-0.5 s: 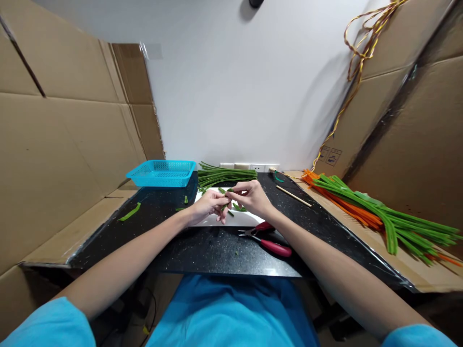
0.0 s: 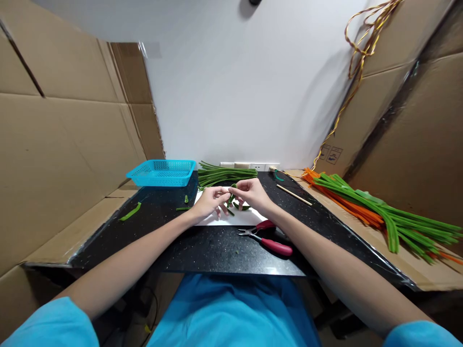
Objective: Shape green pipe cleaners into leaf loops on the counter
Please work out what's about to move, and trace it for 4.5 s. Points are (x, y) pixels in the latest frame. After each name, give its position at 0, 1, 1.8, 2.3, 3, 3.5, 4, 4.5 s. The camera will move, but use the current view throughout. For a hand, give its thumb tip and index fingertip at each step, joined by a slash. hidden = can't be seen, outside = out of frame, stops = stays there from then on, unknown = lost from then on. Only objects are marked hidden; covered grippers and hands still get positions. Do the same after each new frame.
left hand: (235, 195)/(231, 199) (235, 198)/(231, 199) (238, 200)/(234, 206) (237, 197)/(231, 207) (235, 194)/(234, 203) (232, 197)/(229, 206) (232, 197)/(228, 205) (234, 200)/(231, 209)

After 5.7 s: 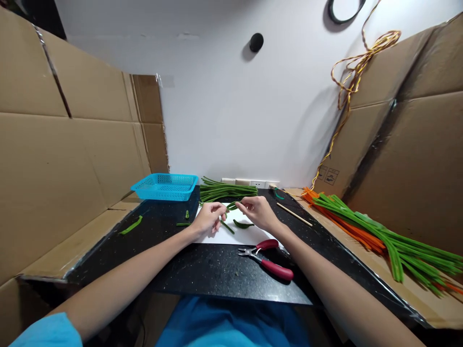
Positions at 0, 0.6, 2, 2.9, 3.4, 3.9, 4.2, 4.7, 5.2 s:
left hand: (230, 206)/(226, 215) (232, 211)/(229, 222) (234, 211)/(227, 223) (237, 214)/(237, 220) (241, 219)/(238, 223) (243, 222)/(239, 223) (244, 221)/(239, 224) (239, 211)/(234, 218) (239, 212)/(232, 219)
right hand: (236, 203)/(244, 214) (231, 209)/(231, 212) (228, 211)/(228, 216) (237, 207)/(228, 205) (238, 208)/(229, 202) (235, 207)/(228, 207) (236, 206)/(231, 209) (237, 205)/(229, 203) (239, 210)/(226, 206)

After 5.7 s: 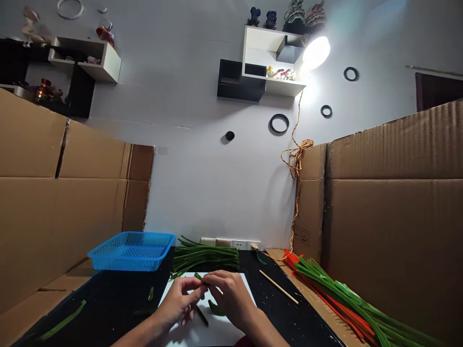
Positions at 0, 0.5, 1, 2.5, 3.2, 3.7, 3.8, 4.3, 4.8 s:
green pipe cleaner leaf: (203, 284) (208, 285) (203, 279) (194, 297) stops
left hand: (208, 285)/(203, 296) (205, 280)/(203, 296) (202, 273)/(195, 293) (178, 267)/(182, 262) (183, 274)/(188, 270) (179, 268)/(186, 265) (178, 266)/(184, 264) (183, 274)/(189, 273) (200, 317)/(198, 322)
right hand: (208, 284)/(199, 288) (210, 288)/(204, 290) (212, 282)/(207, 282) (229, 277)/(229, 270) (229, 274)/(229, 262) (230, 275)/(230, 263) (229, 276)/(229, 265) (228, 275)/(225, 260) (228, 271)/(224, 266)

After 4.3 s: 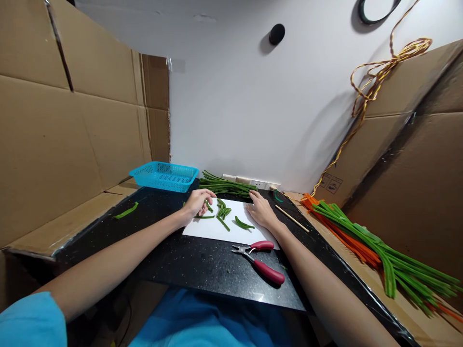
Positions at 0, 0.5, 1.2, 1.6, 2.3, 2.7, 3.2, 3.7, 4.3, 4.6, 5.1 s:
short green pipe cleaner piece: (224, 224) (224, 226) (221, 196) (221, 201) (222, 201) (222, 202) (225, 202) (227, 202) stops
left hand: (211, 197)/(215, 197) (226, 226)/(224, 229) (226, 201)/(221, 194) (228, 203)/(222, 196) (227, 198)/(223, 198) (226, 200)/(225, 198) (228, 202)/(227, 199) (230, 205)/(230, 200) (230, 207)/(231, 205) stops
right hand: (248, 205)/(247, 194) (249, 202)/(246, 198) (227, 211)/(223, 195) (227, 210)/(219, 205) (228, 208)/(219, 208) (224, 208)/(220, 209) (225, 203)/(224, 208) stops

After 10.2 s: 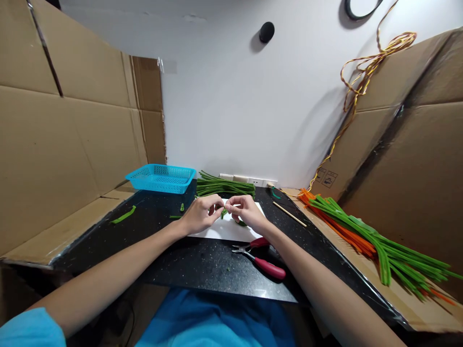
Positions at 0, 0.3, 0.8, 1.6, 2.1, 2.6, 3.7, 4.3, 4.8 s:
left hand: (225, 208)/(223, 211) (221, 217)/(225, 220) (225, 203)/(221, 206) (226, 201)/(223, 205) (224, 206)/(222, 209) (222, 209)/(225, 212) (223, 208)/(222, 216) (221, 210)/(225, 214) (223, 206)/(223, 209)
right hand: (222, 206)/(226, 211) (223, 216)/(231, 219) (225, 205)/(224, 202) (224, 203)/(224, 205) (226, 207)/(227, 210) (227, 210)/(227, 212) (226, 211)/(225, 212) (227, 211)/(225, 213) (231, 204)/(228, 205)

